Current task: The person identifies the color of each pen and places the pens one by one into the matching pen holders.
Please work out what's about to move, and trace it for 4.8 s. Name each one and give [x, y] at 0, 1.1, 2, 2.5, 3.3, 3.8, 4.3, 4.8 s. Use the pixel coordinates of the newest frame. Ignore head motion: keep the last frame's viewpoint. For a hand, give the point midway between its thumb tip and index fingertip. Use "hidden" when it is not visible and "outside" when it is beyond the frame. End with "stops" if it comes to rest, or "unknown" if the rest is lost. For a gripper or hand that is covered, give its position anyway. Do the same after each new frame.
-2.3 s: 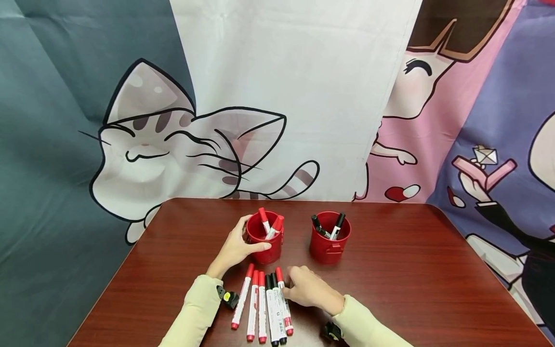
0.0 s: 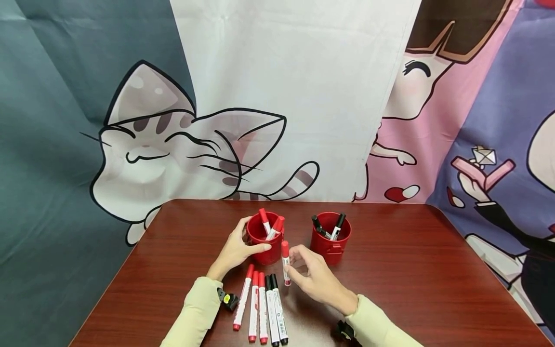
red-capped white marker: [286, 263] [265, 217] [266, 228] [271, 229] [278, 230] stops
left hand: [260, 232] [260, 232] [259, 233] [260, 233] [257, 236] [249, 246] [251, 257] [263, 277]
right hand: [284, 266] [262, 217] [263, 227] [268, 227] [340, 218] [333, 226] stops

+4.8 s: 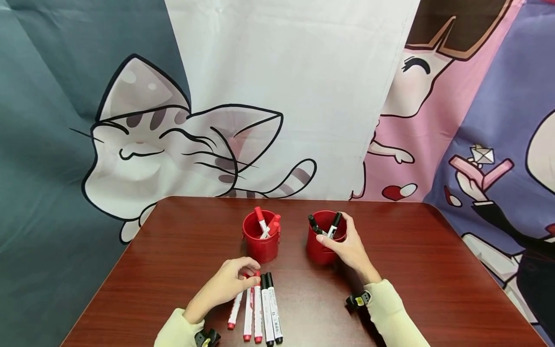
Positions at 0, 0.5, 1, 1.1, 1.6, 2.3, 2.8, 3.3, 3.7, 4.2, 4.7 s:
black-capped white marker: [274, 307] [275, 309] [275, 308] [275, 309] [274, 307] [281, 280] [288, 260] [298, 246] [305, 229] [320, 213] [330, 209]
left hand: [259, 277] [275, 298] [274, 300] [274, 301] [275, 300] [283, 270] [289, 258] [300, 244] [308, 225] [322, 209] [333, 207]

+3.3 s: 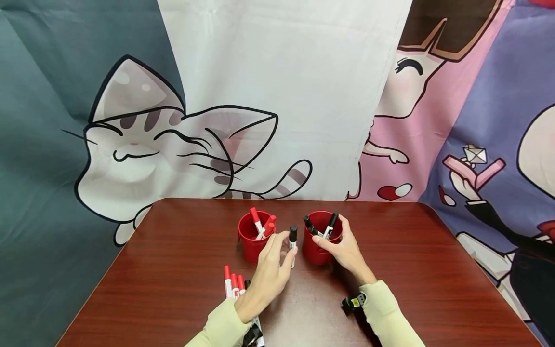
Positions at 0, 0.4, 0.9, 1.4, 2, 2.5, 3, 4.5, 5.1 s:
black-capped white marker: [293, 247] [300, 229] [315, 213] [325, 209] [323, 218] [321, 226] [316, 229] stops
left hand: [295, 244] [303, 225] [317, 209] [327, 208] [325, 216] [323, 221] [320, 225] [265, 289] [257, 297]

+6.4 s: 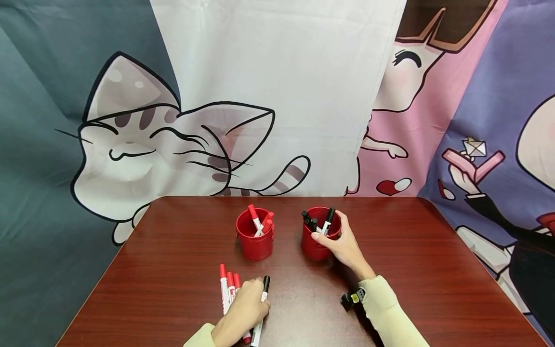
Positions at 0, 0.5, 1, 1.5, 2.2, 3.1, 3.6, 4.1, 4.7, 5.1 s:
black-capped white marker: [261, 312] [266, 301] [274, 274] [282, 261] [296, 231] [321, 206] [331, 212] [330, 216] [327, 222] [325, 225]
left hand: [263, 300] [269, 288] [276, 267] [283, 256] [297, 226] [324, 200] [336, 208] [333, 214] [329, 222] [328, 223]

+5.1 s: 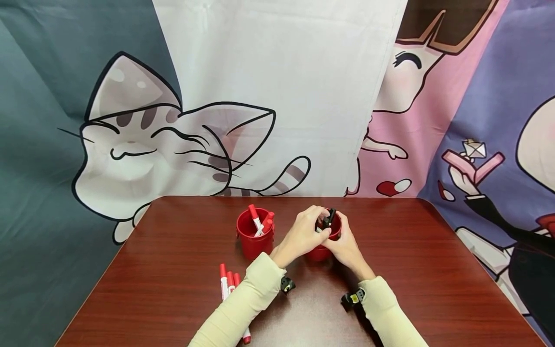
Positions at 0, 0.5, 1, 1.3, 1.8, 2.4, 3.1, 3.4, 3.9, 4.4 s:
red-capped white marker: [237, 282] [237, 282] [237, 282] [237, 282] [237, 282] [237, 282] [237, 282] [237, 282] [237, 282] [242, 309]
left hand: [329, 223] [322, 219] [288, 206] [268, 207] [251, 214] [256, 224] stops
right hand: [325, 225] [325, 224] [324, 224] [324, 225] [323, 225] [324, 225] [325, 217] [287, 238] [251, 271] [236, 293]

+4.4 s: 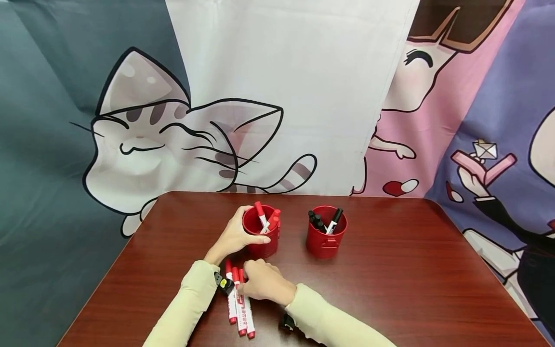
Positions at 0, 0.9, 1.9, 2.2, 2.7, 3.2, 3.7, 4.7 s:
red-capped white marker: [247, 305] [259, 299] [257, 291] [258, 270] [259, 251] [261, 223] [261, 205] [263, 225]
right hand: [242, 289] [249, 295] [252, 287] [252, 269] [255, 251] [257, 223] [258, 205] [257, 221]

